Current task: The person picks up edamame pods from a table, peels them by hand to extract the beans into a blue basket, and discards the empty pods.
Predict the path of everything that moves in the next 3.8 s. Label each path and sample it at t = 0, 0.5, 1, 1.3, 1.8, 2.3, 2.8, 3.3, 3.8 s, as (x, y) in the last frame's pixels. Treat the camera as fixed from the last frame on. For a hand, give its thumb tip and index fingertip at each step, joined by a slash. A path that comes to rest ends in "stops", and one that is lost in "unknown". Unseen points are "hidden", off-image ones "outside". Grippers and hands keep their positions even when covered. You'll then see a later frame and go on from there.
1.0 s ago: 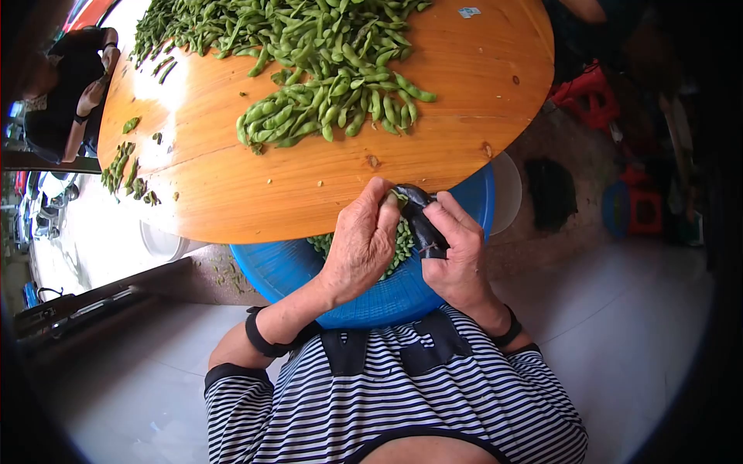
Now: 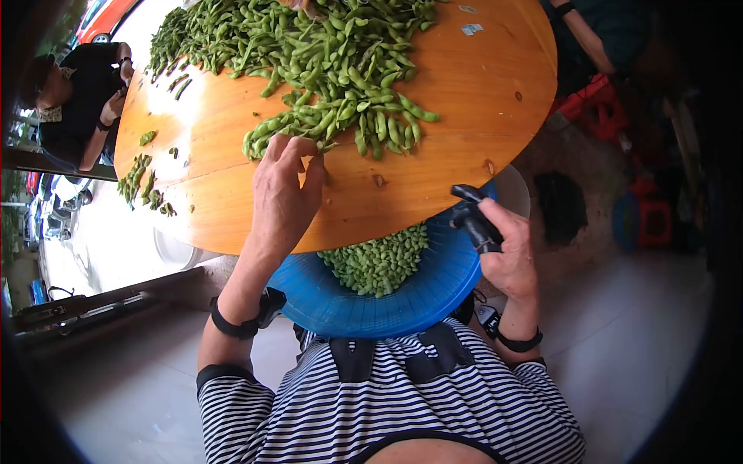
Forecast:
green edamame pod: hidden (402, 203) (407, 206) (411, 218) (403, 216) (411, 207) (413, 205) (413, 215) (399, 218)
left hand: (315, 160)/(311, 146) (389, 210)/(392, 208) (400, 216)/(399, 216) (399, 220)/(402, 222) (405, 220)/(396, 215) (408, 216)/(419, 218) (408, 216)/(405, 218) (400, 216)/(398, 222) (400, 223)/(401, 209)
right hand: (486, 241)/(467, 207) (441, 245)/(413, 222) (444, 239)/(414, 215) (450, 248)/(417, 223) (438, 244)/(423, 216) (437, 245)/(420, 219) (446, 249)/(417, 230) (447, 250)/(415, 227) (436, 258)/(417, 227)

